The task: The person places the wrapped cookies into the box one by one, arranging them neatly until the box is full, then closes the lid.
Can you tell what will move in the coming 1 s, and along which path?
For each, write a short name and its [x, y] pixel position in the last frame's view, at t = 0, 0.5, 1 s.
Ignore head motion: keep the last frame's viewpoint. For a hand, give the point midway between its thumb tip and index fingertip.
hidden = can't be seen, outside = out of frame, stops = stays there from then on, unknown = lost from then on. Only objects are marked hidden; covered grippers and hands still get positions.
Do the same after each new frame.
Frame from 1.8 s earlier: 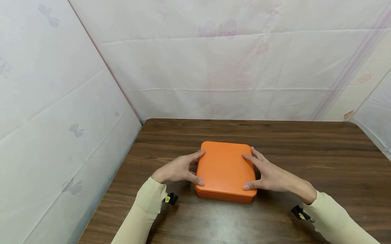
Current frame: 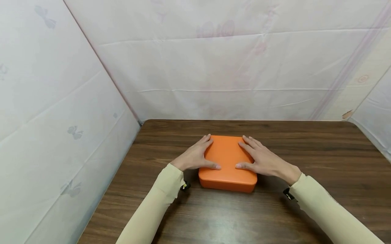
left hand: [212, 152] [212, 154] [210, 162]
right hand: [234, 154] [234, 154] [237, 166]

